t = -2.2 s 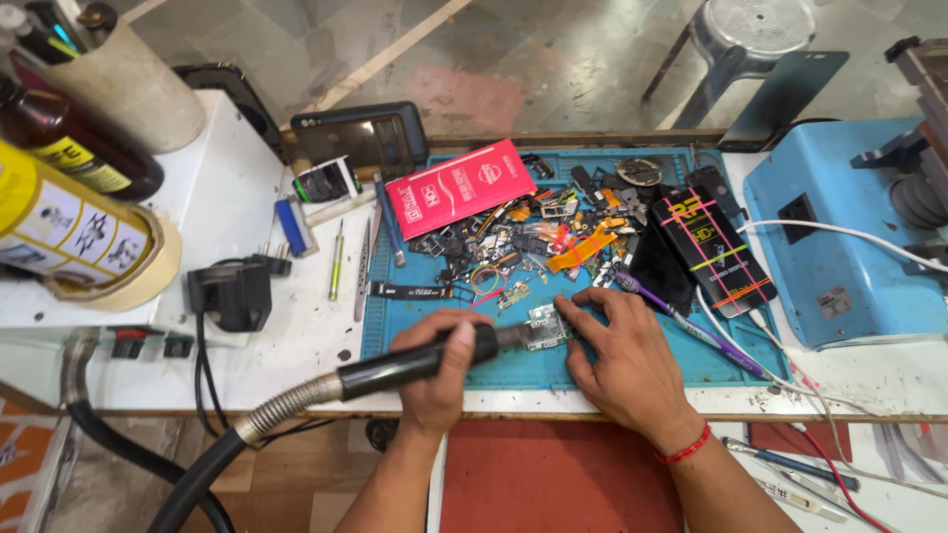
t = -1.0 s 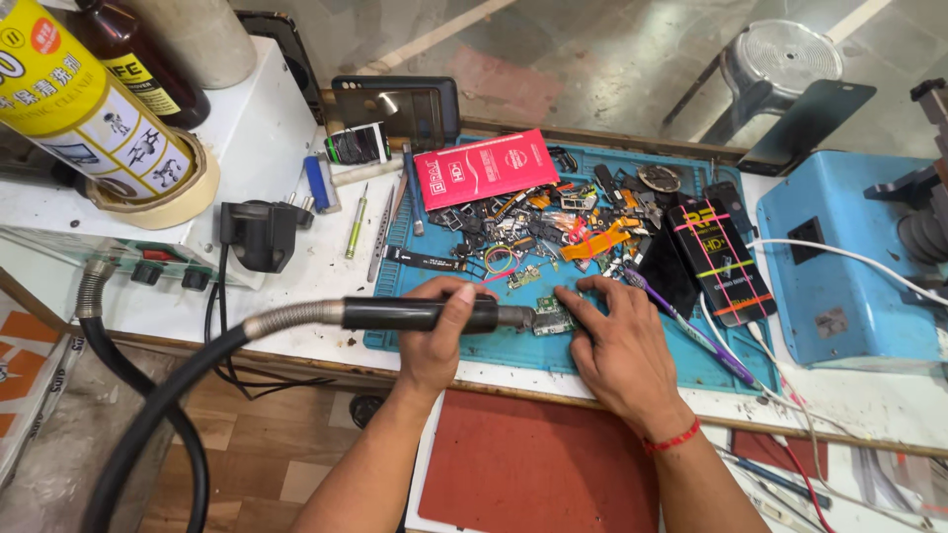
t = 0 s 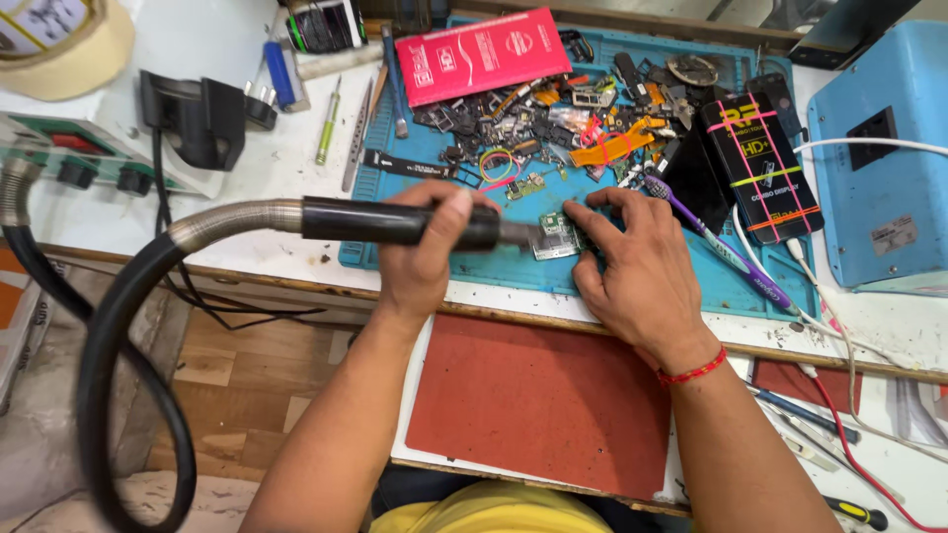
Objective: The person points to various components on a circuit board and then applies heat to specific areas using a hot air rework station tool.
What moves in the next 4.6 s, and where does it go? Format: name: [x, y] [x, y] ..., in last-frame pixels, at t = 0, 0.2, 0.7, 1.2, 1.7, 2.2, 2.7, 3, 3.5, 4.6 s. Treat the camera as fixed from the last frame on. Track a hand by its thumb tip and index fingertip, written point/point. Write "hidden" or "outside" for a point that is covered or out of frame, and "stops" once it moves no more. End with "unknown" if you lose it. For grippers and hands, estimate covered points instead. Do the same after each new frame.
black hot air gun with hose: [407, 225] [406, 231] [415, 232] [421, 232] [428, 239] [418, 237] [421, 243] [398, 235] [393, 233] [405, 235]
left hand: [461, 198]/[480, 212] [456, 198]/[476, 209] [468, 207]/[489, 216] [475, 209]/[492, 221] [485, 219]/[497, 225] [476, 213]/[490, 224] [475, 211]/[482, 217] [447, 197]/[466, 206] [440, 194]/[462, 208] [457, 216]/[477, 221]

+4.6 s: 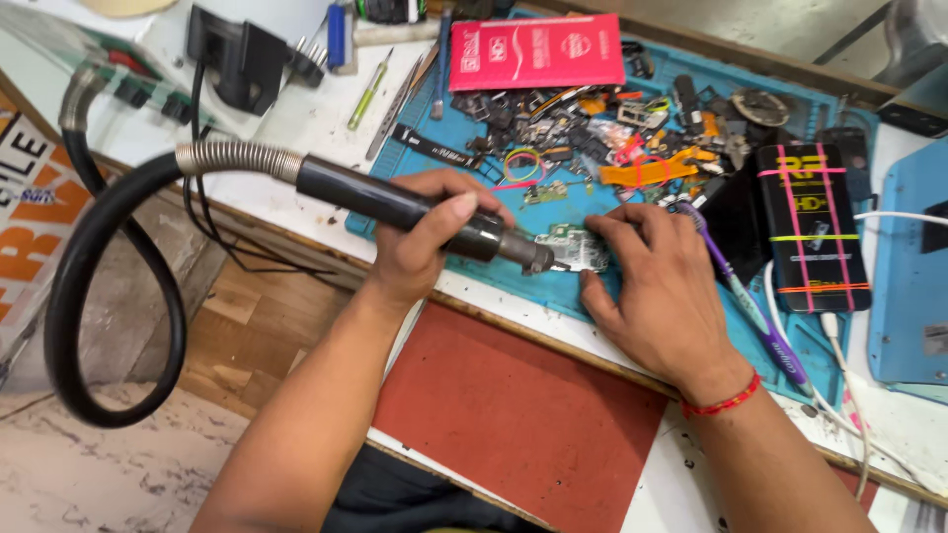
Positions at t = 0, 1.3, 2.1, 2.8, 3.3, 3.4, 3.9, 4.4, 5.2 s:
black hot air gun with hose: [410, 212] [391, 196] [404, 206] [405, 203] [407, 206] [424, 213] [418, 219] [418, 217] [409, 208]
left hand: [463, 205]/[485, 216] [447, 165]/[467, 183] [461, 180]/[484, 197] [461, 177]/[481, 193] [463, 178]/[484, 196] [483, 201]/[496, 214] [478, 202]/[497, 214] [476, 198]/[492, 206] [465, 185]/[487, 203]

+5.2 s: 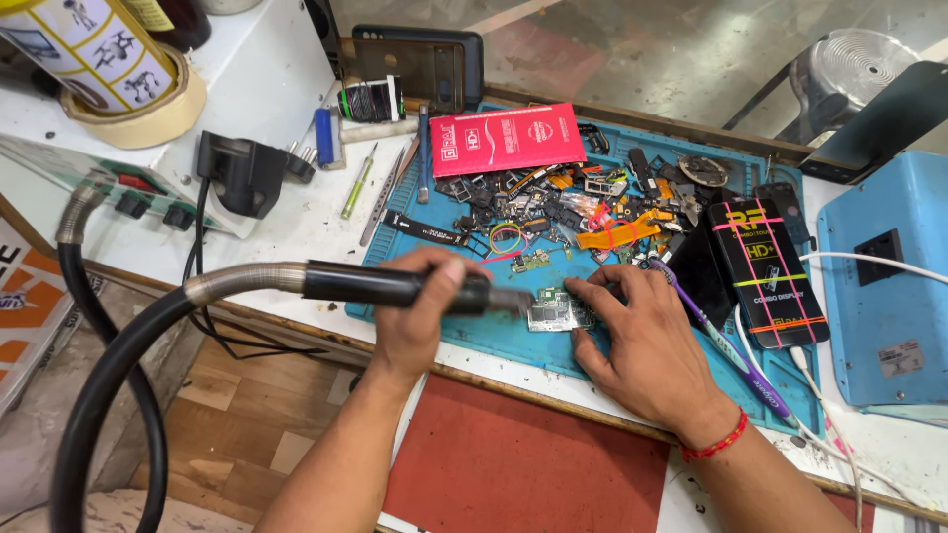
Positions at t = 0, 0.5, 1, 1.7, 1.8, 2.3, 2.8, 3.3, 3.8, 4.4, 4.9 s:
black hot air gun with hose: [406, 289] [402, 292] [401, 288] [403, 290] [419, 298] [422, 309] [424, 304] [397, 286] [401, 290] [391, 278] [404, 288]
left hand: [457, 264]/[478, 277] [452, 261]/[472, 270] [452, 260]/[470, 270] [456, 261]/[470, 268] [473, 282]/[488, 290] [480, 297]/[494, 299] [480, 288]/[489, 291] [444, 255]/[462, 261] [461, 272]/[476, 276] [446, 251]/[463, 258] [462, 268]/[478, 275]

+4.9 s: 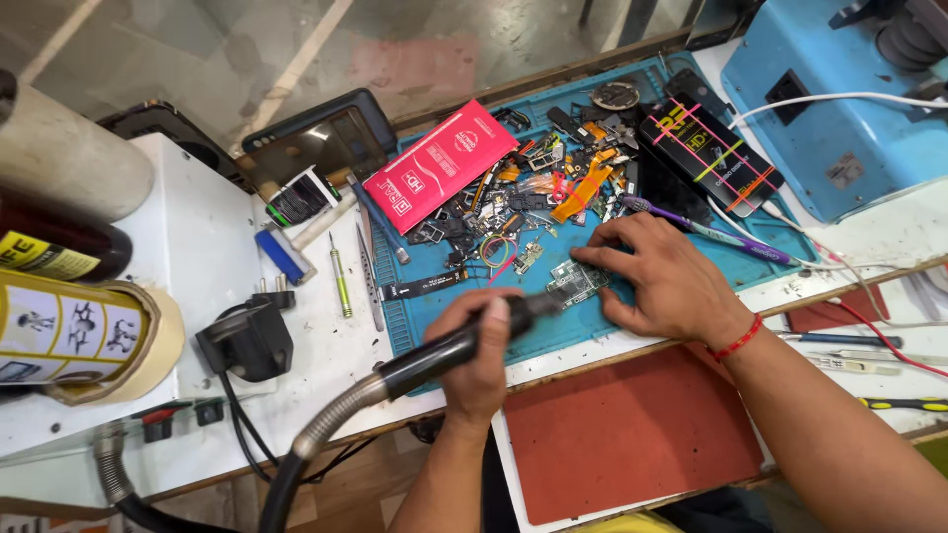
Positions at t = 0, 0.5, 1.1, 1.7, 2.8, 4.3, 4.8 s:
black hot air gun with hose: [461, 345] [462, 351] [455, 358] [476, 366] [481, 365] [462, 361] [475, 365]
left hand: [498, 303]/[510, 299] [495, 315]/[506, 299] [486, 320]/[487, 301] [522, 334]/[516, 311] [526, 333]/[519, 309] [499, 318]/[498, 303] [519, 331]/[514, 313]

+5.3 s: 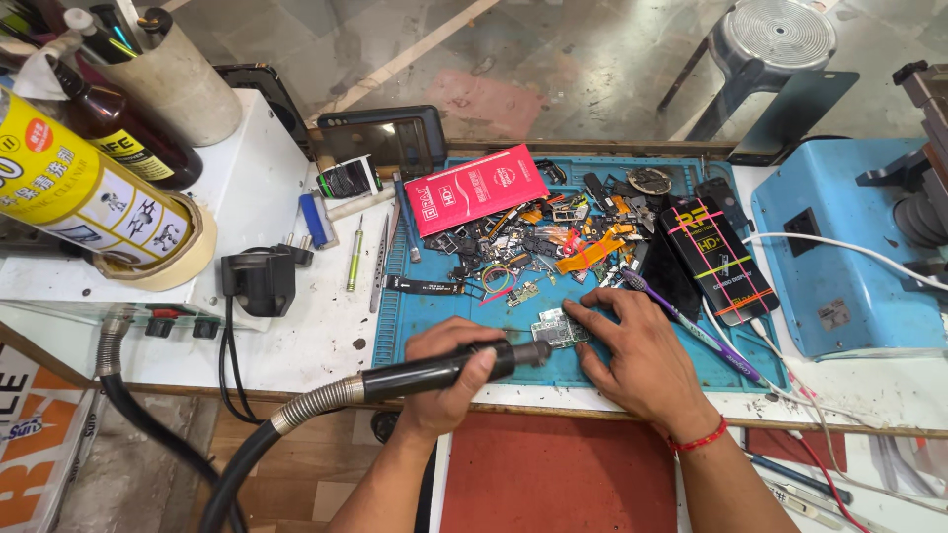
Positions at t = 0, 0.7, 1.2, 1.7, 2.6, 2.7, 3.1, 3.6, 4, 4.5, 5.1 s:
black hot air gun with hose: [444, 372] [444, 369] [446, 373] [439, 362] [424, 356] [447, 372] [427, 356] [440, 361] [429, 357] [437, 367] [437, 368]
left hand: [491, 356]/[496, 339] [492, 351]/[494, 336] [494, 357]/[497, 342] [484, 349]/[493, 339] [466, 329]/[475, 322] [493, 358]/[497, 346] [470, 330]/[476, 321] [487, 341]/[488, 328] [473, 330]/[475, 318] [480, 343]/[484, 329] [484, 348]/[486, 332]

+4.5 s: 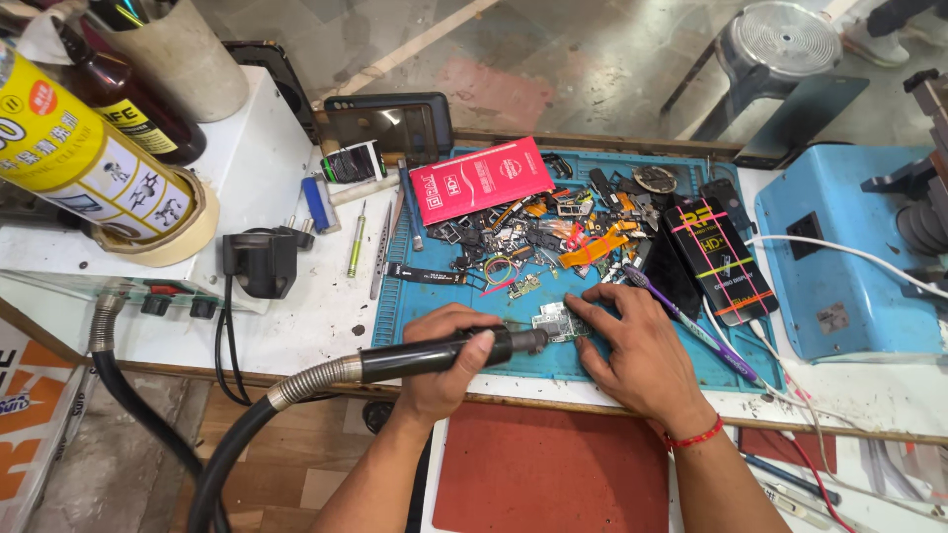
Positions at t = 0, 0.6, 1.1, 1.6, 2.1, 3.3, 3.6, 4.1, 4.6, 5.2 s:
black hot air gun with hose: [441, 354] [442, 355] [437, 353] [425, 343] [426, 352] [428, 360] [435, 362] [431, 355] [431, 354] [436, 362]
left hand: [486, 331]/[490, 318] [490, 336]/[492, 321] [483, 326]/[486, 315] [467, 314]/[474, 309] [469, 326]/[476, 318] [472, 340]/[484, 334] [483, 344]/[492, 334] [477, 330]/[481, 319] [473, 332]/[481, 322] [481, 343]/[490, 333]

